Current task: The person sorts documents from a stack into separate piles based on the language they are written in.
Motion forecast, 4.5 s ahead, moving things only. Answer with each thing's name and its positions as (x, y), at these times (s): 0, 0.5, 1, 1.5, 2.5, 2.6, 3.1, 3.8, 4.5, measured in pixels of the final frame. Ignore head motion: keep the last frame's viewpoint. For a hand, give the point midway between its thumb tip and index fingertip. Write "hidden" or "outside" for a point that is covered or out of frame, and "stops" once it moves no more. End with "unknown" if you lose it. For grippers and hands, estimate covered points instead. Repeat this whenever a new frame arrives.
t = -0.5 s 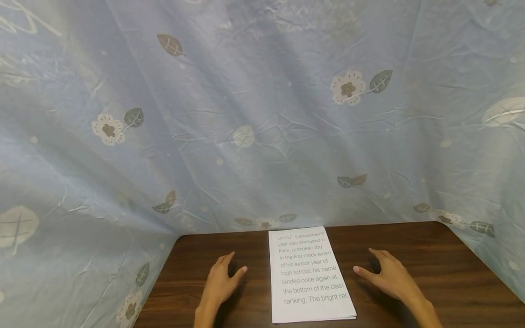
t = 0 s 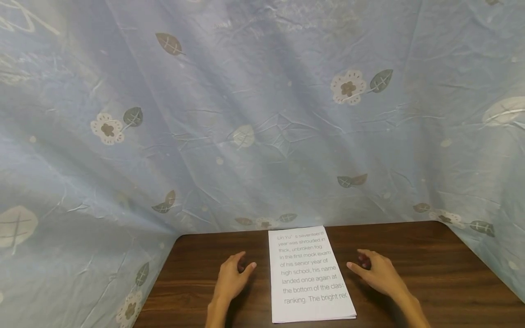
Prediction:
left hand: (250, 258) (260, 258) (266, 260) (271, 262) (272, 264) (272, 264) (272, 263) (273, 262) (281, 263)
right hand: (352, 257) (346, 258) (341, 263) (338, 267) (336, 267) (336, 267) (336, 267) (337, 267) (347, 265)

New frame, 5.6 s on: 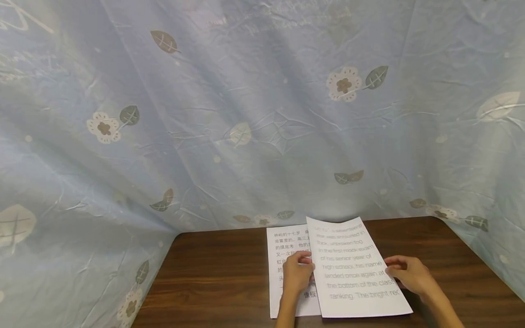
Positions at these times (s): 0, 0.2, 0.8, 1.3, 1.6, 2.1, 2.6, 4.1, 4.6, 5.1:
white sheet with English text: (350, 264) (357, 264) (373, 266) (381, 269) stops
left hand: (311, 259) (318, 258) (333, 260) (342, 263) (344, 264) (344, 265) (344, 265) (324, 265) (305, 263) (284, 260)
right hand: (383, 264) (390, 266) (407, 268) (414, 268) (416, 268) (416, 270) (416, 271) (378, 263) (358, 260) (344, 261)

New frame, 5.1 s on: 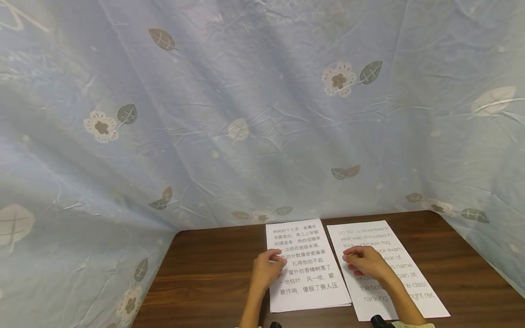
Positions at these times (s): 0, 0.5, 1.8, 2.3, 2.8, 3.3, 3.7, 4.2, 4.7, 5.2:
white sheet with Chinese text: (302, 261) (302, 261) (303, 262) (303, 261) (301, 259) (292, 259) (279, 261) (264, 263) (250, 266) (239, 269)
left hand: (283, 256) (270, 256) (270, 259) (270, 258) (268, 256) (259, 258) (247, 260) (232, 263) (218, 266) (207, 270)
right hand: (342, 255) (334, 254) (332, 258) (332, 258) (330, 258) (321, 258) (310, 258) (295, 260) (281, 264) (270, 267)

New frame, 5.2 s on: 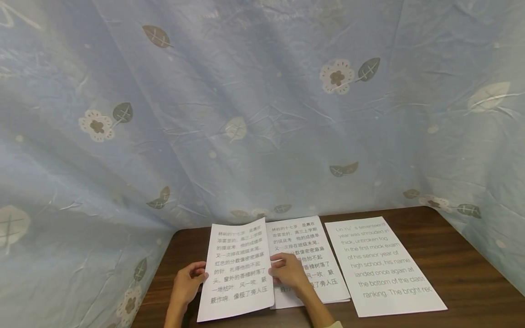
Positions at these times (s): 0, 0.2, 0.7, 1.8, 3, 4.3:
left hand: (207, 268) (203, 269) (201, 271) (201, 271) (221, 262) (266, 254)
right hand: (269, 264) (265, 266) (263, 268) (262, 270) (287, 262) (333, 256)

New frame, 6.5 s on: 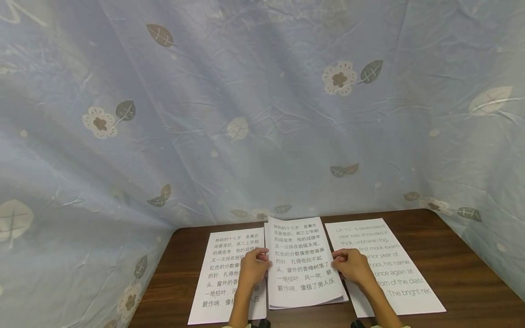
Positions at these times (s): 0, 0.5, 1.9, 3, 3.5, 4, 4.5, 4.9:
white sheet with Chinese text: (301, 260) (300, 258) (267, 263) (241, 269) (233, 271) stops
left hand: (269, 255) (266, 255) (234, 262) (208, 268) (201, 271) stops
right hand: (332, 260) (330, 259) (298, 265) (272, 270) (263, 272) stops

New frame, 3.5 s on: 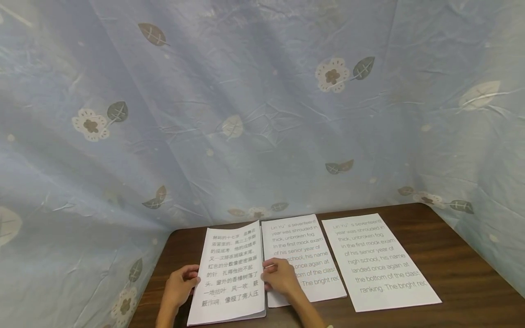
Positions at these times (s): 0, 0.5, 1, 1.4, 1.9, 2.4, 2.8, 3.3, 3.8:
left hand: (199, 273) (198, 273) (198, 272) (197, 272) (198, 269) (210, 264) (225, 261) (244, 257) (257, 255)
right hand: (261, 270) (260, 270) (260, 272) (263, 271) (266, 269) (274, 266) (286, 263) (304, 258) (325, 254)

